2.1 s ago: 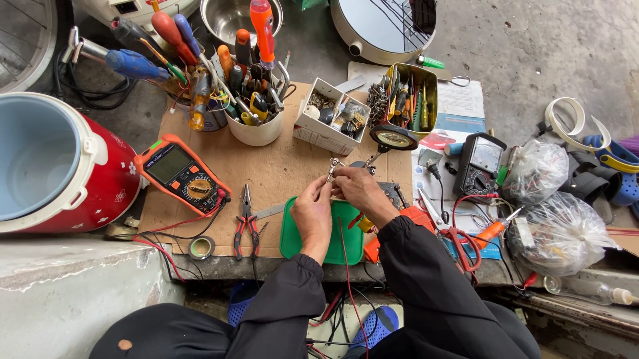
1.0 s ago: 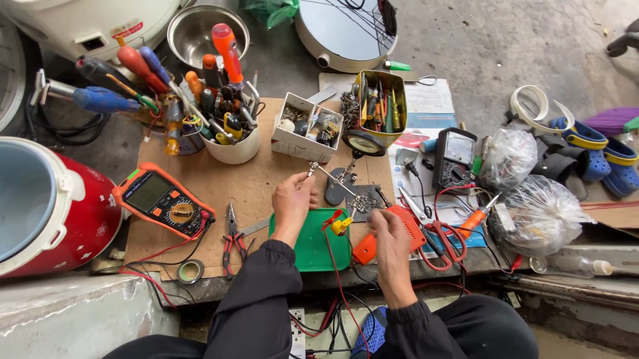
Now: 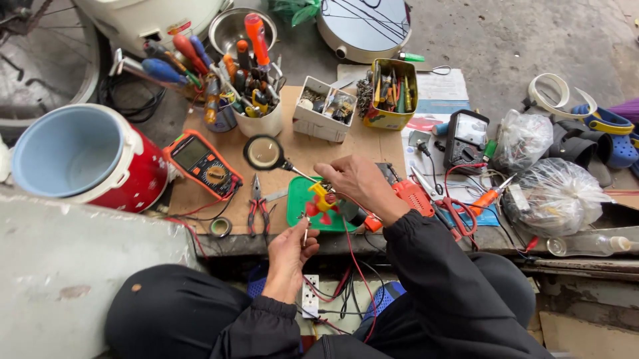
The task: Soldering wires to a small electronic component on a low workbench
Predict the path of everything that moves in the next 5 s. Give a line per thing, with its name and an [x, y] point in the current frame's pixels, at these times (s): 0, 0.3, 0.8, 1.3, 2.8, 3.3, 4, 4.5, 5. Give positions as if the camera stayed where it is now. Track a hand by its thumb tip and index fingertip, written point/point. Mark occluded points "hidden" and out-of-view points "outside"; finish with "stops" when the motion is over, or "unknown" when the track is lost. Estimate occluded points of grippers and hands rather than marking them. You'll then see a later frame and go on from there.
helping-hands magnifier stand with clipped yellow motor: [318, 187] [301, 195] stops
left hand: [304, 222]/[309, 229] [310, 226]/[316, 233] [311, 224]/[307, 231] [294, 241]/[294, 232] [296, 241]/[298, 237] [298, 242]/[304, 233] [303, 242]/[305, 237] stops
right hand: [319, 171]/[332, 191] [314, 182]/[307, 179] [315, 224]/[312, 219] [313, 222]/[312, 225] [312, 232]/[308, 228] [308, 229]/[308, 233] [308, 224]/[308, 232] [308, 228]/[308, 226] [310, 226]/[309, 222]

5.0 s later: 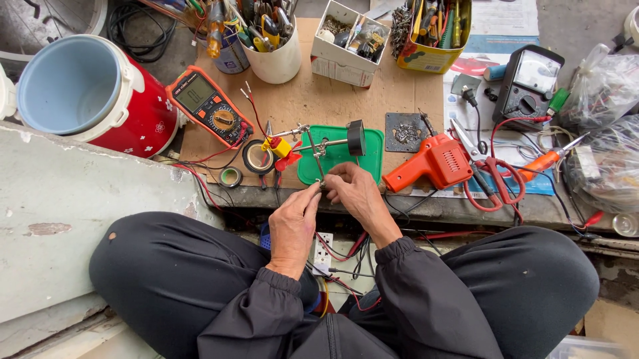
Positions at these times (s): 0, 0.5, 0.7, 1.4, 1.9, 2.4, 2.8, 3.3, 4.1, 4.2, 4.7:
helping-hands magnifier stand with clipped yellow motor: [316, 147] [315, 147] [316, 146] [315, 148] [313, 148] [310, 147] [312, 154] [315, 157] [319, 156] [319, 155] [316, 166]
left hand: [318, 197]/[321, 185] [317, 196]/[319, 183] [318, 196]/[320, 183] [317, 194]/[320, 184] [318, 194]/[319, 184] [316, 193]/[319, 184] [316, 201]/[319, 190] [316, 203]/[316, 199] [322, 195]/[325, 187] [326, 195]/[325, 186] [327, 207]/[328, 190]
right hand: [327, 179]/[328, 176] [335, 181]/[327, 178] [328, 179]/[328, 190] [325, 180]/[329, 189] [328, 188]/[325, 181] [325, 182]/[330, 187] [323, 190]/[326, 193] [326, 195]/[331, 201] [328, 193]/[338, 196] [332, 199]/[338, 196] [330, 212]/[332, 206]

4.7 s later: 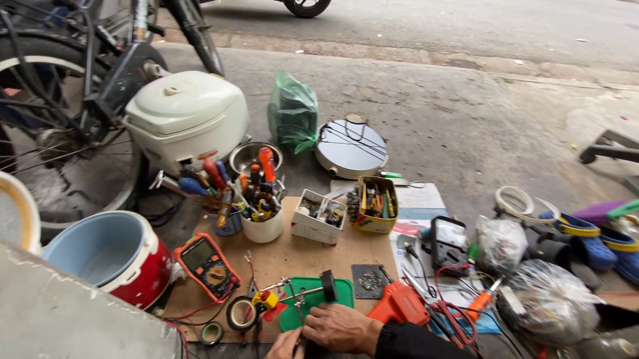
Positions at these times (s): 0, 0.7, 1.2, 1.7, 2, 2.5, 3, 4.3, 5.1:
helping-hands magnifier stand with clipped yellow motor: [295, 297] [292, 295] [293, 293] [296, 295] [298, 280] [295, 277] [298, 276] [294, 253] [313, 234]
left hand: [304, 343]/[304, 323] [300, 347]/[302, 326] [301, 345]/[301, 325] [302, 344]/[303, 324] [304, 329]/[305, 307] [304, 324]/[303, 303] [310, 319]/[308, 303] [282, 309]/[272, 281] [309, 214]/[308, 221]
right hand: [311, 337]/[312, 330] [305, 332]/[315, 334] [305, 326]/[313, 341] [308, 327]/[311, 343] [312, 308]/[317, 324] [309, 303]/[314, 316] [312, 306]/[314, 309] [311, 249]/[305, 241] [336, 283]/[336, 265]

